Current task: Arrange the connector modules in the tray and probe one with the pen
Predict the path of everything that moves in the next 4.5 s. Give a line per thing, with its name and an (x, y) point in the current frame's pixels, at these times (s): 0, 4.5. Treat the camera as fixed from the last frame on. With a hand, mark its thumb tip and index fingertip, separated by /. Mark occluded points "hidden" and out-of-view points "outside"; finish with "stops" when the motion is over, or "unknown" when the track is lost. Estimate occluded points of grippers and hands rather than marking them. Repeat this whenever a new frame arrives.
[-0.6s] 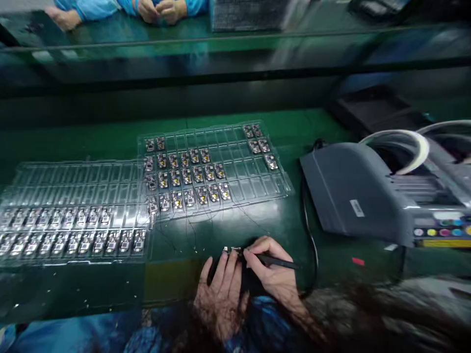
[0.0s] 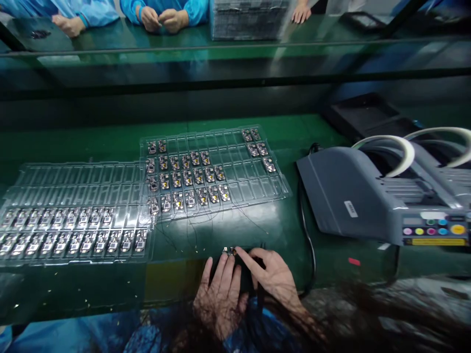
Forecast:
small black connector module: (230, 251) (155, 172)
left hand: (238, 287)/(240, 267) outside
right hand: (247, 264)/(229, 249) (154, 172)/(157, 168)

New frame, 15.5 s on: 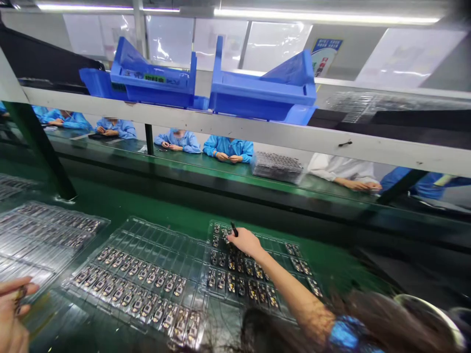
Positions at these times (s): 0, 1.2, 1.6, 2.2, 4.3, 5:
black probe pen: (235, 229) (229, 231) (232, 243) (236, 243) (241, 237) (242, 232)
right hand: (229, 237)/(231, 240) (224, 232)/(225, 233) (225, 241)/(221, 237) (231, 243)/(231, 248) (241, 241)/(237, 242) (237, 235)/(233, 239)

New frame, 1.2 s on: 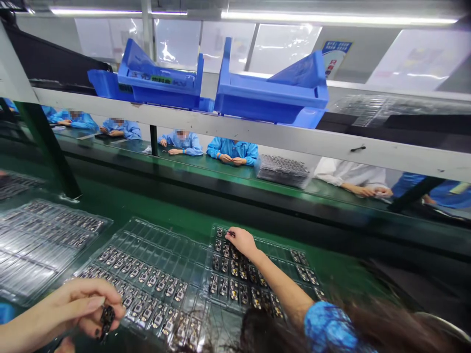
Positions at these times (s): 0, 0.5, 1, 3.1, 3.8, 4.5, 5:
black probe pen: (232, 234) (234, 247) (238, 248) (244, 241) (245, 236) hidden hidden
right hand: (227, 236)/(227, 237) (227, 245)/(223, 241) (233, 247)/(233, 252) (244, 246)/(240, 247) (240, 240)/(235, 244) (230, 244)/(235, 248) (222, 241)/(230, 244)

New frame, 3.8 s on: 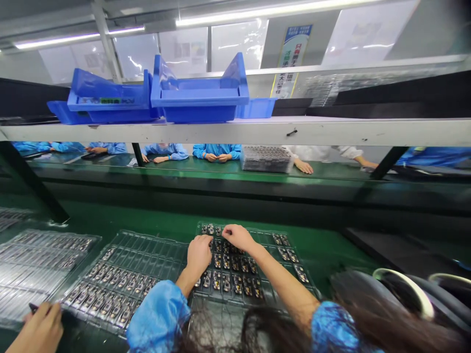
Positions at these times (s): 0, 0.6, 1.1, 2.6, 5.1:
black probe pen: (228, 231) hidden hidden (226, 259) (289, 253)
left hand: (206, 246)/(214, 239) (211, 247)/(214, 244) (216, 264)/(227, 261) (207, 265)/(216, 265) (46, 335)/(65, 321)
right hand: (224, 235)/(221, 240) (216, 242)/(221, 244) (208, 240)/(216, 241) (225, 263)/(224, 269) (283, 256)/(291, 260)

